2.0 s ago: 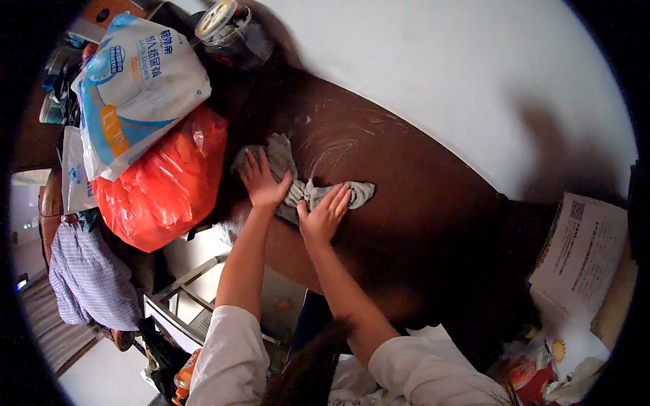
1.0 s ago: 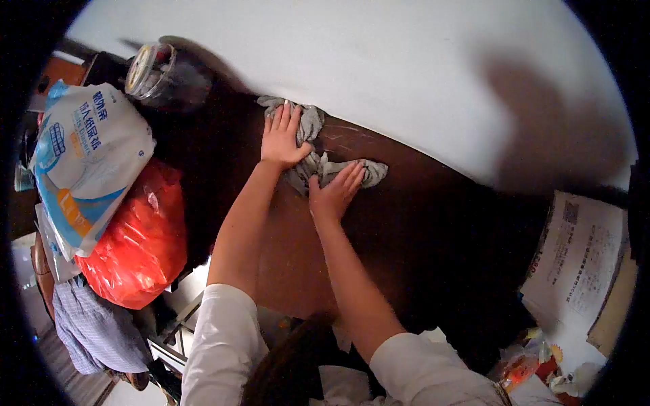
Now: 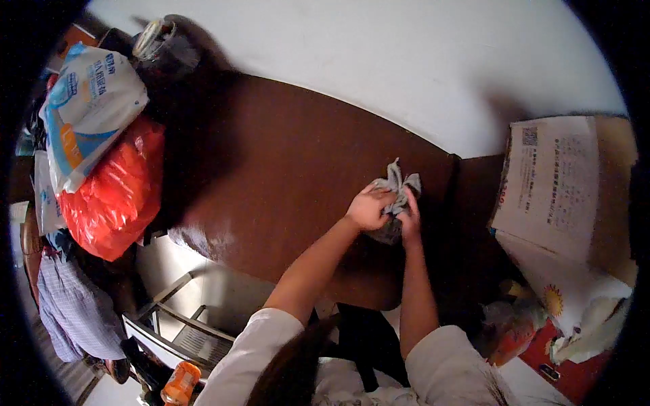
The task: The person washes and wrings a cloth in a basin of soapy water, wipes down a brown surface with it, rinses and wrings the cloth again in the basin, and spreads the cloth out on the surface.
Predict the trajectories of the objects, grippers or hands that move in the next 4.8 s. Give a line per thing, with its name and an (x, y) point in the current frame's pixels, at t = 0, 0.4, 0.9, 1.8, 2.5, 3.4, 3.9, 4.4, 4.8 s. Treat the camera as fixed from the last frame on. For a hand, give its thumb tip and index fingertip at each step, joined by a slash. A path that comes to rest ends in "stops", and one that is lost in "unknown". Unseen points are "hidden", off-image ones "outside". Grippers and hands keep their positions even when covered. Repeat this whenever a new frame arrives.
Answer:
gray cleaning cloth: (394, 198) (383, 252) (390, 229) (324, 192) (415, 185) (288, 207) (268, 250) (358, 223) (243, 164)
left hand: (386, 215)/(397, 195) (371, 276)/(380, 253) (284, 251)/(266, 238) (288, 253)/(266, 238) (284, 258)/(261, 244) (257, 287)/(238, 277) (266, 296)/(248, 286) (261, 303)/(245, 291) (258, 283)/(241, 269)
right hand: (394, 210)/(404, 187) (370, 266)/(394, 254) (392, 228)/(416, 211) (332, 194)/(317, 175) (411, 180)/(432, 151) (295, 196)/(288, 187) (271, 254)/(256, 243) (359, 233)/(359, 213) (242, 162)/(236, 152)

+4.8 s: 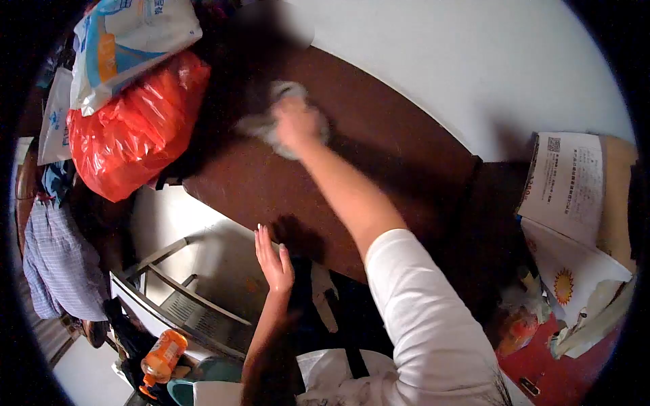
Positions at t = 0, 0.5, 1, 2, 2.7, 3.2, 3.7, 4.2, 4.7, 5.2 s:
gray cleaning cloth: (284, 122) (359, 217) (241, 372) (240, 389) (252, 395) (251, 383) (248, 383) (251, 380) (252, 381) (250, 385)
left hand: (281, 245)/(264, 228) (290, 300)/(272, 287) outside outside outside stops
right hand: (285, 119)/(280, 108) (364, 227)/(358, 210) (246, 368)/(236, 366) (265, 392)/(247, 390) (252, 393)/(249, 392) (244, 380)/(242, 376) (236, 377)/(233, 375) (249, 376)/(244, 373) (251, 378)/(247, 375) (239, 381)/(237, 379)

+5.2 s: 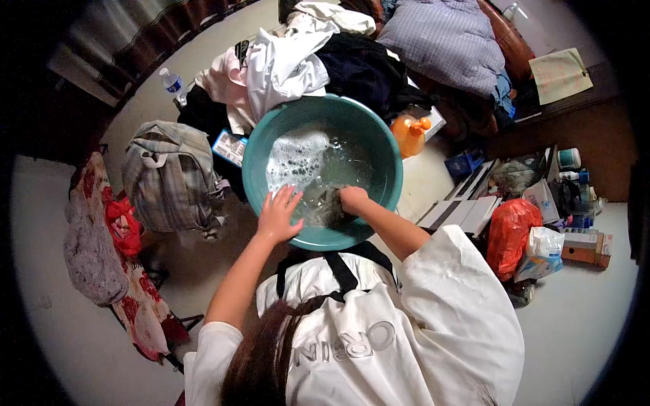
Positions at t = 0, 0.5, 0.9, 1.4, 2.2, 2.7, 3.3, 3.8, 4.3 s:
gray cleaning cloth: (328, 206) (347, 167) (340, 168) (329, 166) (322, 190) (312, 196) (352, 185) (421, 270) (413, 342)
left hand: (301, 222)/(299, 192) (327, 145)/(352, 149) (327, 156)/(319, 145) (324, 160)/(330, 151) (336, 223)/(331, 216) (322, 231)/(317, 226) (329, 201)/(327, 185) (430, 277)/(432, 261) (407, 335)/(409, 331)
right hand: (346, 204)/(343, 199) (362, 178)/(359, 162) (369, 169)/(358, 162) (317, 156)/(308, 160) (305, 177)/(306, 184) (306, 187)/(302, 184) (382, 182)/(373, 173) (435, 285)/(424, 277) (417, 348)/(415, 349)

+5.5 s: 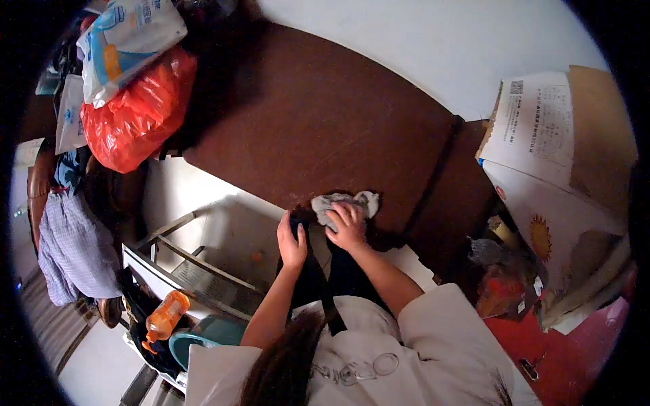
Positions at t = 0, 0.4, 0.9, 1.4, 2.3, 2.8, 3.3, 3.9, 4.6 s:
gray cleaning cloth: (342, 207) (318, 195) (288, 183) (271, 170) (235, 103) (312, 79) (345, 149) (235, 138) (214, 154)
left hand: (300, 226)/(287, 212) (292, 217)/(280, 205) (306, 179)/(269, 183) (291, 164)/(257, 159) (245, 95)/(215, 87) (327, 89)/(326, 56) (357, 169)/(362, 134) (240, 135)/(220, 118) (222, 155)/(200, 142)
right hand: (327, 227)/(329, 212) (303, 218)/(296, 209) (338, 194)/(353, 173) (350, 194)/(371, 178) stops

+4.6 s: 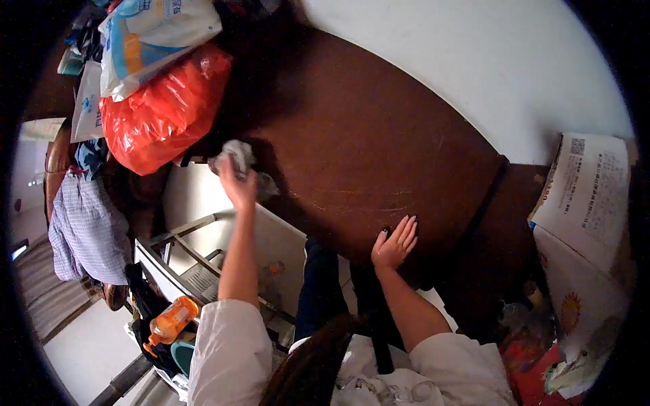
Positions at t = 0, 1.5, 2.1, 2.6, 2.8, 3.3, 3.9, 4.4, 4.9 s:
gray cleaning cloth: (242, 168) (212, 399) (236, 359) (244, 357) (245, 357) (247, 359) (244, 353) (228, 390) (226, 383)
left hand: (250, 171)/(228, 153) outside/(202, 399) (251, 360)/(231, 354) (257, 362)/(244, 352) (256, 364)/(246, 354) (252, 365)/(244, 354) (251, 361)/(246, 352) (230, 399)/(223, 393) (218, 390)/(229, 381)
right hand: (386, 231)/(408, 217) (240, 392)/(218, 377) (248, 384)/(222, 376) (249, 383)/(224, 374) (250, 383)/(225, 374) (251, 383)/(226, 374) (252, 383)/(229, 375) (243, 387)/(211, 380) (230, 385)/(217, 383)

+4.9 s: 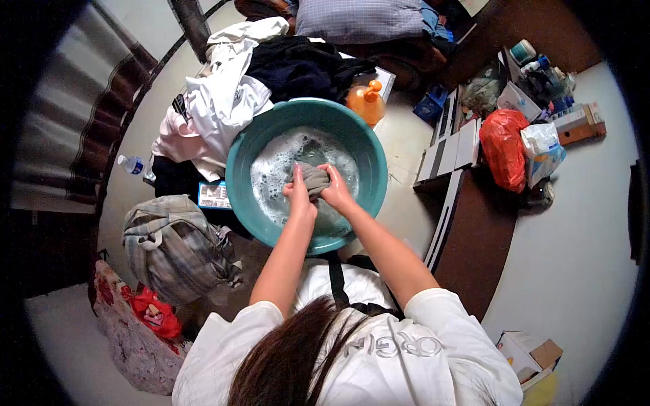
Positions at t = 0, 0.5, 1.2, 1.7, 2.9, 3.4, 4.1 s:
gray cleaning cloth: (314, 181) (317, 180) (321, 165) (323, 172) (326, 170) (323, 184) (363, 177)
left hand: (297, 166)/(294, 179) (296, 166)/(299, 165) (329, 165)/(316, 140) (331, 173)/(333, 156) (347, 200)/(348, 193) (341, 210)/(343, 202) (359, 182)/(372, 167)
right hand: (318, 188)/(318, 169) (330, 182)/(328, 163) (324, 149)/(309, 150) (327, 150)/(312, 149) (312, 167)/(325, 170) (308, 177)/(320, 181) (368, 129)/(347, 141)

